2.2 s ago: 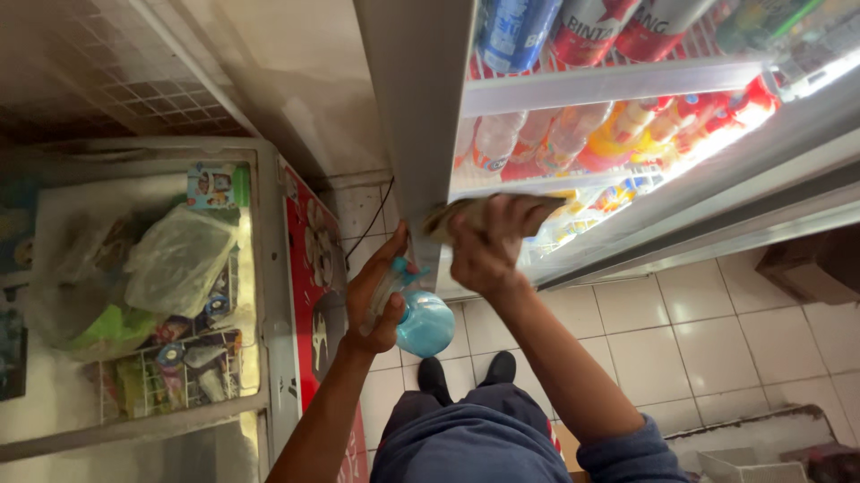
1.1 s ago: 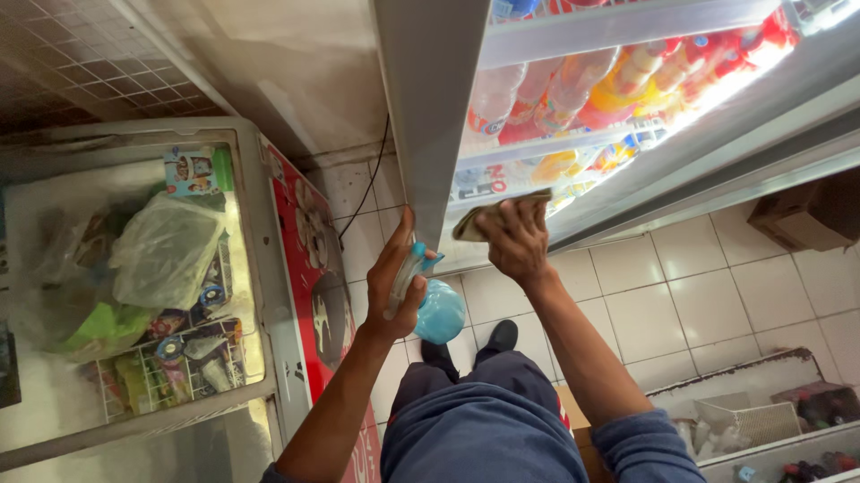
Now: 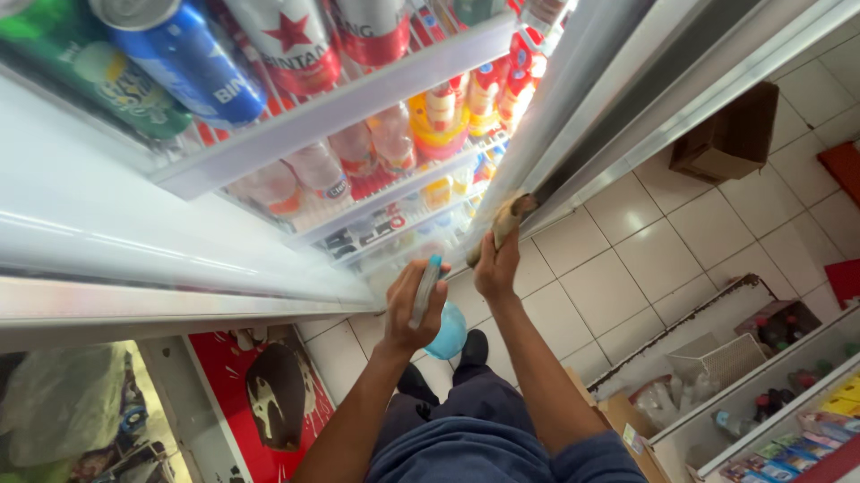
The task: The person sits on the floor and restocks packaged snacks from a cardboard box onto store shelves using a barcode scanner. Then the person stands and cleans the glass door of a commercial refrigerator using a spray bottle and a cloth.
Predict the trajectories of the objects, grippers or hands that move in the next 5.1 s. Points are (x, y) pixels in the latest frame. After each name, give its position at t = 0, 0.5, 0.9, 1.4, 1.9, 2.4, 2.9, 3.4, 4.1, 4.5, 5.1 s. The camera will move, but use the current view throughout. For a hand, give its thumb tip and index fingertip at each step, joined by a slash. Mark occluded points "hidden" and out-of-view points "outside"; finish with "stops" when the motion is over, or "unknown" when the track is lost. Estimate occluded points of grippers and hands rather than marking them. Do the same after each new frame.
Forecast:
blue spray bottle: (441, 319) (447, 319) (433, 317) (428, 313) (400, 345) (390, 352) (304, 397) (293, 406) (305, 415) (323, 395) (419, 346)
olive-brown cleaning cloth: (504, 225) (534, 224) (489, 229) (508, 184) (490, 227) (504, 210) (361, 280) (399, 265) (387, 277) (353, 303) (512, 218)
left hand: (442, 280)/(442, 268) (458, 277)/(451, 274) (419, 296)/(416, 278) (422, 306)/(416, 284) (392, 332)/(391, 309) (403, 339)/(399, 314) (280, 401)/(294, 362) (274, 384)/(253, 333) (295, 393)/(293, 354) (305, 392)/(308, 352) (419, 331)/(418, 309)
right hand: (493, 236)/(504, 213) (522, 242)/(517, 242) (471, 232)/(464, 240) (481, 209)/(503, 184) (495, 224)/(494, 211) (489, 210)/(526, 181) (334, 301)/(345, 279) (378, 287)/(384, 257) (367, 302)/(370, 281) (327, 320)/(325, 314) (480, 232)/(484, 227)

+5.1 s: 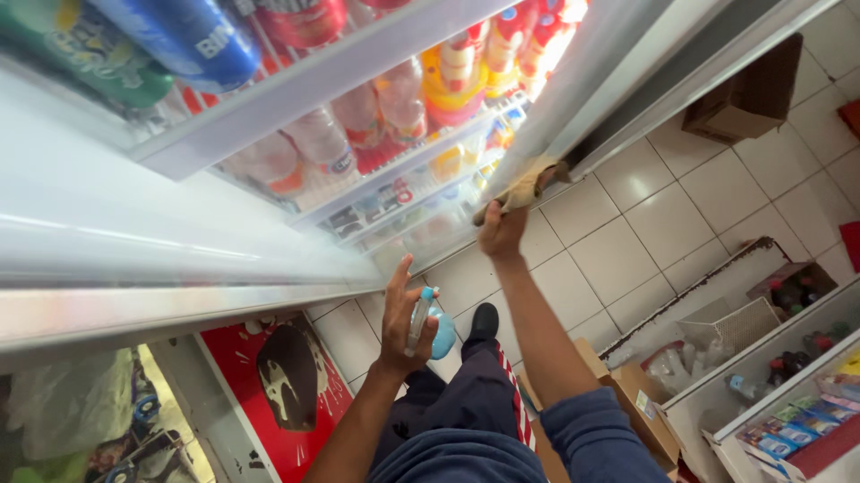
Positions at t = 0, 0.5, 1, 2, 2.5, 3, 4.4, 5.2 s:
blue spray bottle: (434, 329) (451, 309) (462, 304) (376, 363) (343, 388) (331, 385) (471, 297) (450, 282)
olive-brown cleaning cloth: (524, 186) (520, 178) (508, 207) (421, 254) (365, 280) (353, 280) (538, 220) (496, 215)
left hand: (434, 313)/(431, 289) (448, 293)/(445, 277) (460, 281)/(457, 267) (362, 349)/(356, 317) (332, 372)/(332, 345) (313, 381)/(298, 331) (484, 258)/(480, 256) (450, 270)/(447, 258)
right hand: (491, 203)/(494, 197) (477, 206)/(517, 164) (503, 213)/(512, 190) (375, 294)/(409, 252) (347, 315)/(346, 289) (330, 315)/(329, 289) (525, 239)/(541, 217) (470, 224)/(470, 207)

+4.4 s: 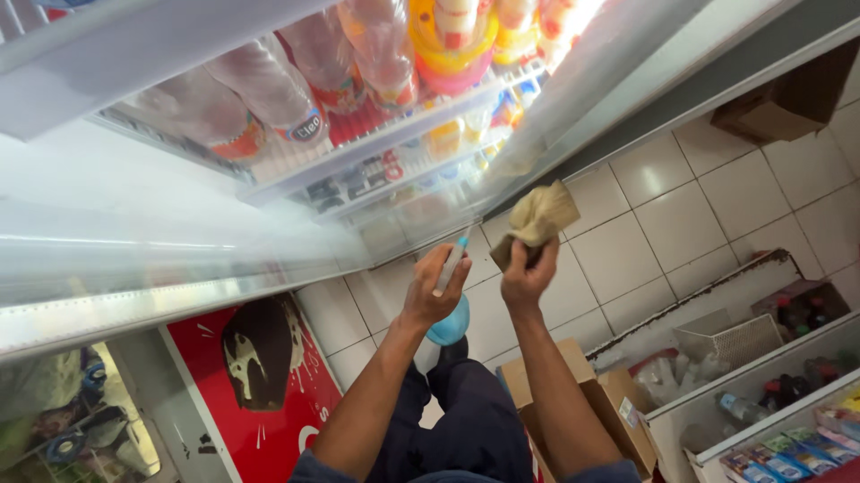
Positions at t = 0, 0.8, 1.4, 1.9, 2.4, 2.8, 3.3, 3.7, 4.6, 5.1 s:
blue spray bottle: (447, 306) (429, 281) (445, 270) (414, 297) (354, 330) (358, 323) (353, 320) (356, 311) (425, 288) (403, 293)
olive-brown cleaning cloth: (536, 221) (492, 207) (512, 188) (483, 209) (354, 241) (354, 233) (370, 231) (397, 237) (481, 211) (456, 226)
left hand: (467, 262)/(463, 258) (429, 268)/(429, 254) (448, 276)/(448, 254) (416, 299)/(417, 275) (341, 330)/(346, 302) (343, 323)/(347, 296) (344, 319)/(348, 292) (345, 316)/(350, 288) (429, 286)/(431, 266) (392, 290)/(402, 271)
right hand: (520, 242)/(540, 218) (460, 214)/(463, 194) (481, 204)/(512, 175) (461, 221)/(492, 198) (340, 264)/(331, 251) (337, 258)/(328, 246) (347, 255)/(339, 245) (386, 247)/(372, 249) (463, 219)/(486, 203) (435, 234)/(455, 224)

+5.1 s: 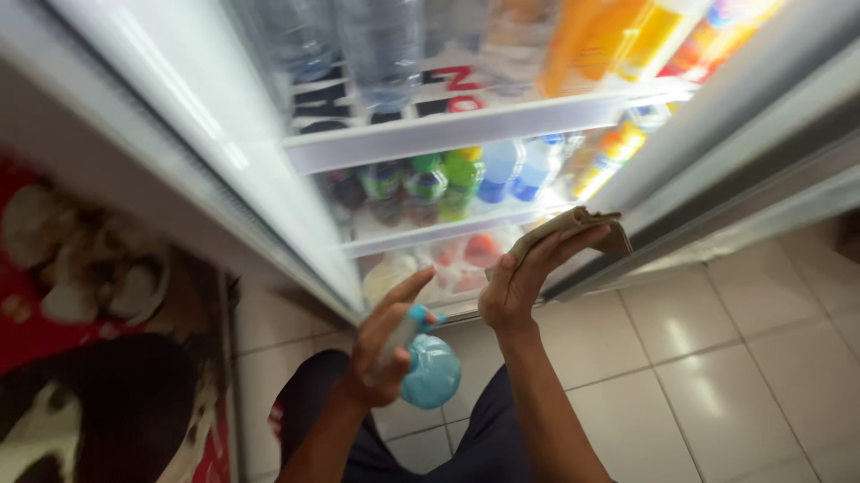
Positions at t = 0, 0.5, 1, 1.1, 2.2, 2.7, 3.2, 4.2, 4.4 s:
blue spray bottle: (423, 362) (330, 385) (461, 369) (471, 369) hidden hidden hidden hidden hidden
olive-brown cleaning cloth: (564, 237) (382, 278) (585, 262) (587, 269) hidden hidden hidden hidden hidden
left hand: (403, 345)/(429, 314) (280, 413)/(314, 352) (455, 356)/(467, 328) (470, 352)/(481, 329) unknown
right hand: (511, 254)/(567, 230) (361, 297)/(336, 291) (561, 265)/(585, 242) (567, 278)/(588, 250) unknown

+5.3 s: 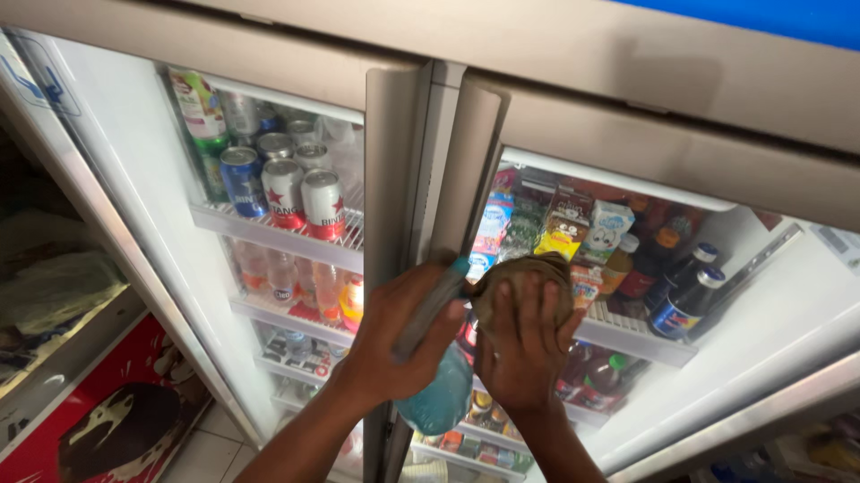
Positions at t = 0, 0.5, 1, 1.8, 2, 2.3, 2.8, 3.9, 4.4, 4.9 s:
blue spray bottle: (435, 374) (419, 347) (485, 354) (633, 414) (659, 417) (683, 437) (677, 431) (448, 402) (441, 410) (462, 403)
olive-brown cleaning cloth: (521, 290) (522, 272) (585, 216) outside (778, 299) outside outside (555, 240) (524, 271) (532, 291)
left hand: (457, 305)/(459, 285) (430, 300)/(453, 274) (514, 358)/(513, 320) (673, 407)/(665, 364) (698, 411)/(692, 366) (721, 423)/(717, 384) (710, 424)/(699, 388) (458, 367)/(459, 346) (466, 371)/(461, 350) (492, 383)/(486, 349)
right hand: (486, 323)/(505, 280) (497, 297)/(495, 247) (555, 254)/(563, 199) (819, 318)/outside (727, 319)/(772, 278) (823, 341)/outside (840, 331)/outside (530, 271)/(533, 225) (509, 303)/(500, 258) (516, 318)/(508, 278)

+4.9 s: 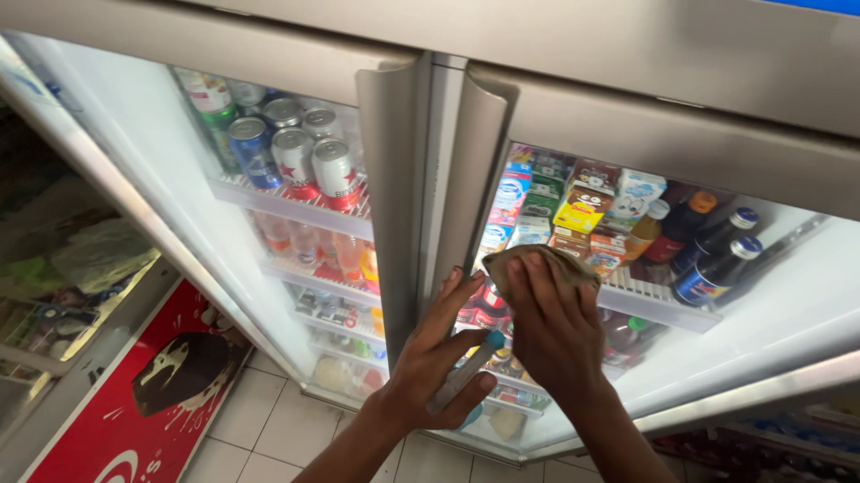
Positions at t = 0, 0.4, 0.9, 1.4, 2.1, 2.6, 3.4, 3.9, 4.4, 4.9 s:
blue spray bottle: (465, 389) (496, 388) (556, 402) (605, 406) (653, 434) (643, 438) (469, 383) (453, 383) (439, 381) (431, 380)
olive-brown cleaning cloth: (540, 272) (564, 246) (841, 327) (721, 288) outside (828, 383) (528, 296) (537, 271) (544, 279) (560, 306)
left hand: (493, 372)/(490, 336) (513, 376)/(512, 334) (585, 387)/(581, 350) (617, 393)/(618, 358) (680, 426)/(678, 391) (675, 434)/(677, 403) (448, 368)/(464, 335) (440, 363)/(459, 336) (428, 360)/(451, 337) (425, 362)/(452, 339)
right hand: (523, 298)/(516, 260) (533, 278)/(527, 237) (773, 335)/(858, 308) (688, 315)/(696, 278) (810, 345)/outside (770, 383)/(845, 369) (495, 308)/(485, 276) (498, 287)/(495, 256) (505, 305)/(509, 272) (533, 325)/(538, 295)

